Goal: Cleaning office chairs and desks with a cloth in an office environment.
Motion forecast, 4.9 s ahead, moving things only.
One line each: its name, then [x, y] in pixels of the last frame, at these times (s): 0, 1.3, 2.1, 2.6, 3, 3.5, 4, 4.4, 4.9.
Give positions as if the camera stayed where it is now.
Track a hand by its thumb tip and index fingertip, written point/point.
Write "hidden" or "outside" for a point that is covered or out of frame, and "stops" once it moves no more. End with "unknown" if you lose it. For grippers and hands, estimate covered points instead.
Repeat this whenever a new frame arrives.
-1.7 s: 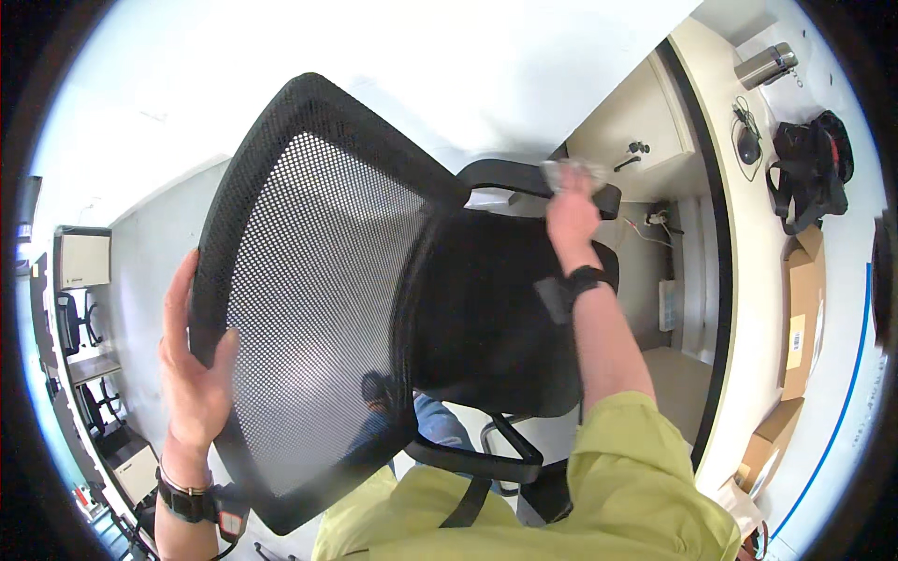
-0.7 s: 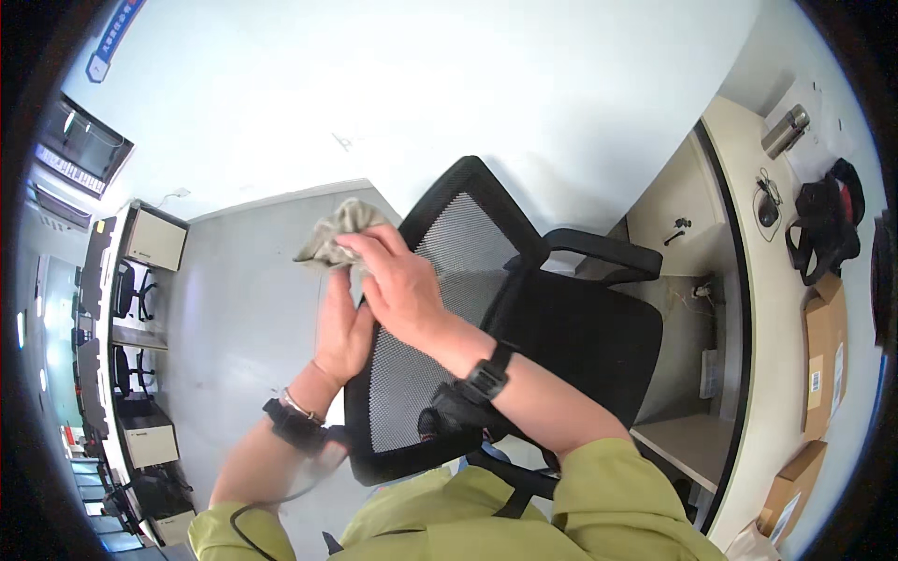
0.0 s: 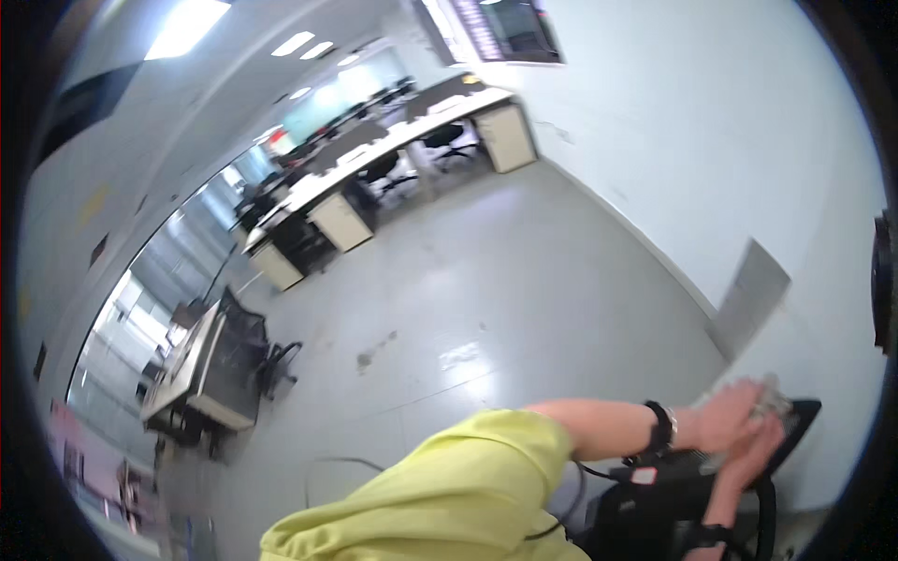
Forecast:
gray cleaning cloth: [758, 410] [719, 461] [603, 464] [605, 534] [604, 514] outside outside [553, 526] outside
black mesh swivel chair: [681, 498] [692, 515] [680, 516] [672, 523] [664, 526] [651, 526] [652, 519] [650, 507] [656, 494]
left hand: [746, 422]/[754, 384] [688, 428]/[689, 408] [695, 402]/[689, 389] [705, 407]/[694, 397] [708, 408]/[698, 400] [722, 415]/[714, 413] [724, 390]/[714, 383] [733, 364]/[722, 362] [743, 359]/[733, 358]
right hand: [748, 423]/[768, 406] [702, 469]/[720, 465] [576, 501]/[602, 481] [581, 536]/[595, 530] [570, 524]/[596, 514] outside outside [544, 536]/[556, 548] [572, 558]/[576, 556]

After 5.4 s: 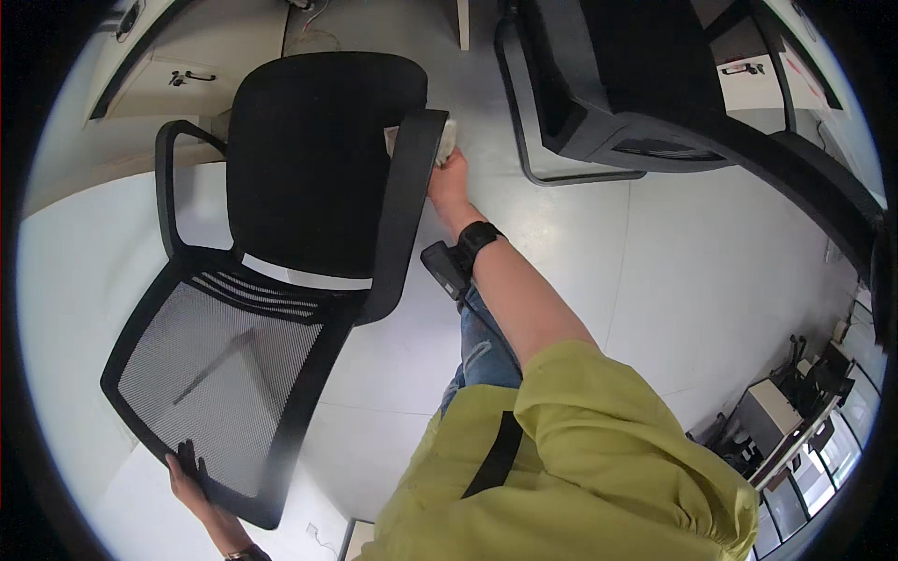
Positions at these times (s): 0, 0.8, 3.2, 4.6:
gray cleaning cloth: [443, 142] [442, 125] [401, 264] [426, 188]
black mesh swivel chair: [292, 266] [286, 261] [283, 271] [257, 310]
right hand: [426, 156]/[431, 147] [445, 127]/[437, 122] [404, 254]/[407, 243] [418, 217]/[438, 210]

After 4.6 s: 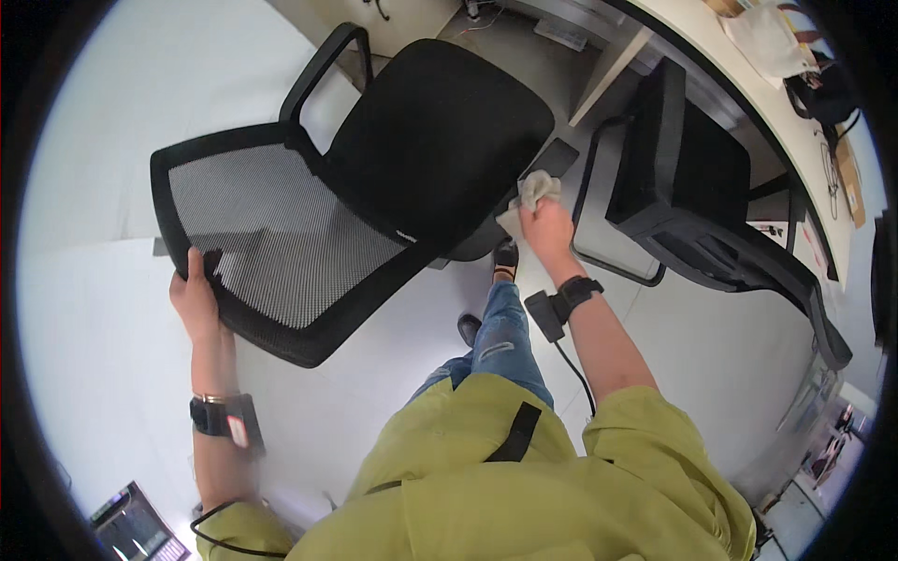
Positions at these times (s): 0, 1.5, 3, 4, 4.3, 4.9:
gray cleaning cloth: [533, 195] [493, 212] [547, 145] [529, 102] [376, 129] [222, 107]
black mesh swivel chair: [368, 196] [372, 203] [393, 130] [418, 109] [418, 78] [431, 78]
left hand: [194, 248]/[205, 254] [196, 252]/[206, 262] [264, 155]/[238, 167] [294, 121]/[263, 133] [316, 121]/[292, 131] [414, 433]/[414, 427]
right hand: [519, 210]/[531, 214] [501, 235]/[502, 213] [542, 118]/[550, 126] [521, 75]/[517, 87] [429, 147]/[418, 129] [238, 89]/[208, 89]

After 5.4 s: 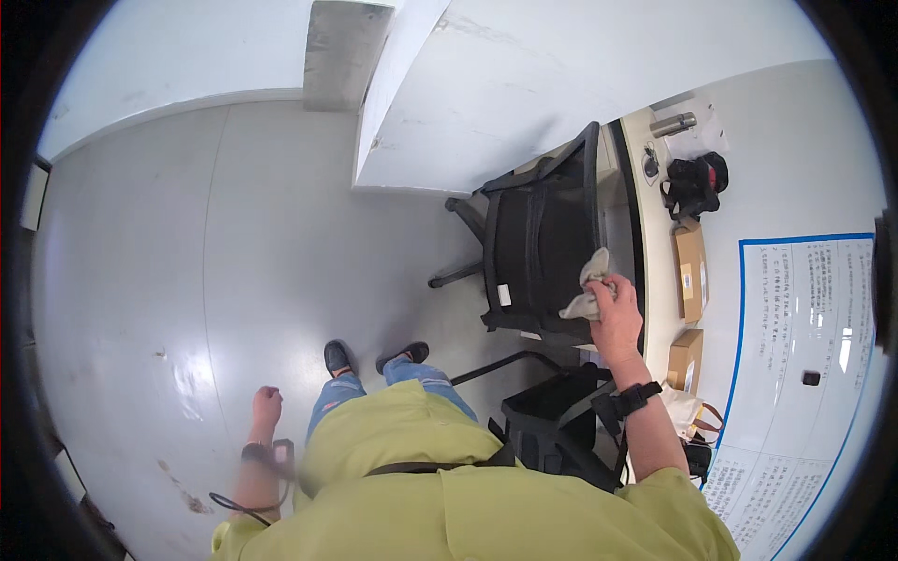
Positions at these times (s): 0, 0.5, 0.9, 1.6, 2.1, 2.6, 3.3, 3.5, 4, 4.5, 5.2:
gray cleaning cloth: [589, 286] [590, 295] [576, 290] [578, 263] [453, 257] [505, 312] [514, 326] [485, 310] [491, 218] [488, 245] [499, 198]
black mesh swivel chair: [540, 252] [540, 252] [540, 252] [540, 252] [541, 268] [548, 276] [551, 285] [555, 281] [563, 299] [569, 294] [578, 301]
left hand: [273, 396]/[274, 393] [263, 371]/[263, 375] [400, 196]/[411, 182] [572, 182]/[566, 178] [556, 206]/[585, 226] [545, 184]/[564, 194] [553, 207]/[559, 185] [550, 199]/[562, 190] [553, 198]/[568, 212] [556, 200]/[569, 207] [562, 192]/[573, 212]
right hand: [600, 309]/[593, 279] [601, 312]/[593, 291] [573, 312]/[581, 296] [556, 247]/[571, 243] [443, 258]/[456, 258] [500, 304]/[505, 321] [504, 327]/[515, 341] [486, 306]/[488, 319] [484, 210]/[499, 224] [477, 235]/[490, 238] [488, 189]/[497, 200]

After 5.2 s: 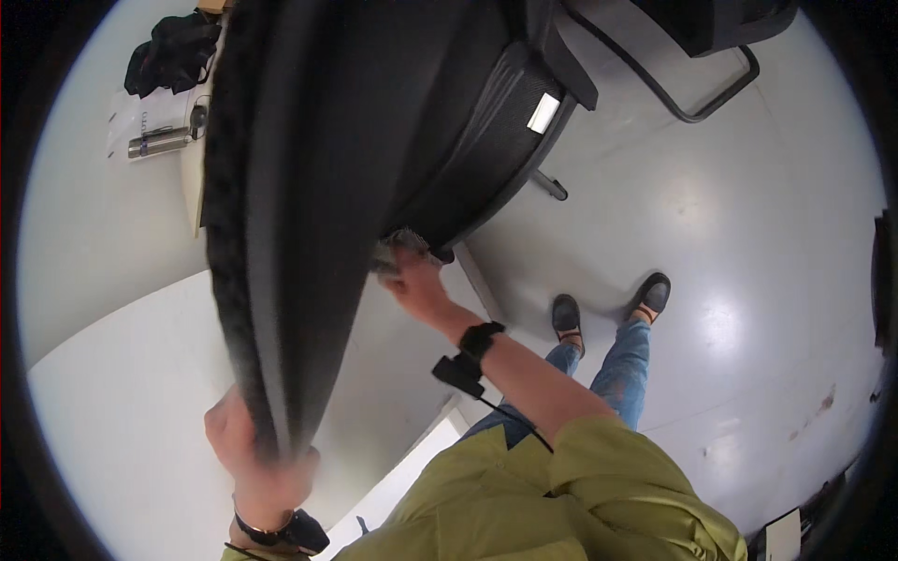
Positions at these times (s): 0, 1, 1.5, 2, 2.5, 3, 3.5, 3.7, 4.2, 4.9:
gray cleaning cloth: [398, 250] [439, 202] [564, 77] [525, 47] [797, 389] [692, 516] [757, 500] [786, 494] [766, 521] hidden
black mesh swivel chair: [414, 161] [253, 132] [123, 345] [183, 560] hidden hidden hidden hidden hidden hidden
left hand: [285, 442]/[276, 385] [323, 412]/[296, 351] [344, 373]/[307, 317] [311, 320]/[308, 266] [276, 273]/[296, 245] [762, 194]/[757, 178] [789, 197]/[783, 183] [851, 242]/[844, 239] unknown
right hand: [399, 277]/[403, 249] [376, 280]/[361, 269] [471, 174]/[476, 133] [485, 126]/[495, 114] [803, 418]/[806, 385] [700, 524]/[702, 514] [755, 515]/[755, 506] [776, 514]/[776, 504] [769, 525]/[767, 523] unknown

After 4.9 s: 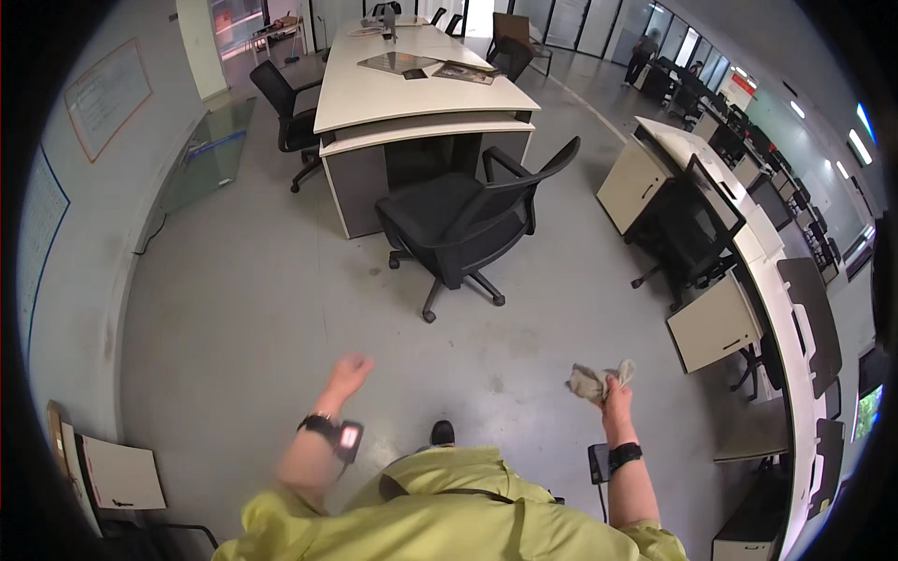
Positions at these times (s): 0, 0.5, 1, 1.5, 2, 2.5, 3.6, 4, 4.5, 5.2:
gray cleaning cloth: [595, 381] [607, 208] [579, 149] [576, 172] [580, 178] [569, 179] [641, 398] [671, 394] [748, 329] [762, 311]
black mesh swivel chair: [463, 224] [463, 224] [475, 222] [462, 220] [461, 225] [460, 232] [484, 205] [448, 186] [448, 186] hidden
left hand: [370, 363]/[361, 356] [506, 206]/[491, 185] [476, 191]/[476, 199] [411, 162]/[410, 178] [401, 175]/[408, 191] [394, 188]/[398, 205] [556, 155]/[556, 149] [615, 247]/[611, 245] [691, 265]/[685, 264] [744, 274]/[745, 268]
right hand: [608, 376]/[601, 375] [617, 199]/[613, 200] [568, 158]/[570, 162] [560, 175]/[561, 180] [562, 182]/[560, 186] [556, 180]/[555, 185] [641, 391]/[636, 399] [684, 396]/[677, 399] [761, 329]/[753, 332] [756, 318]/[764, 312]

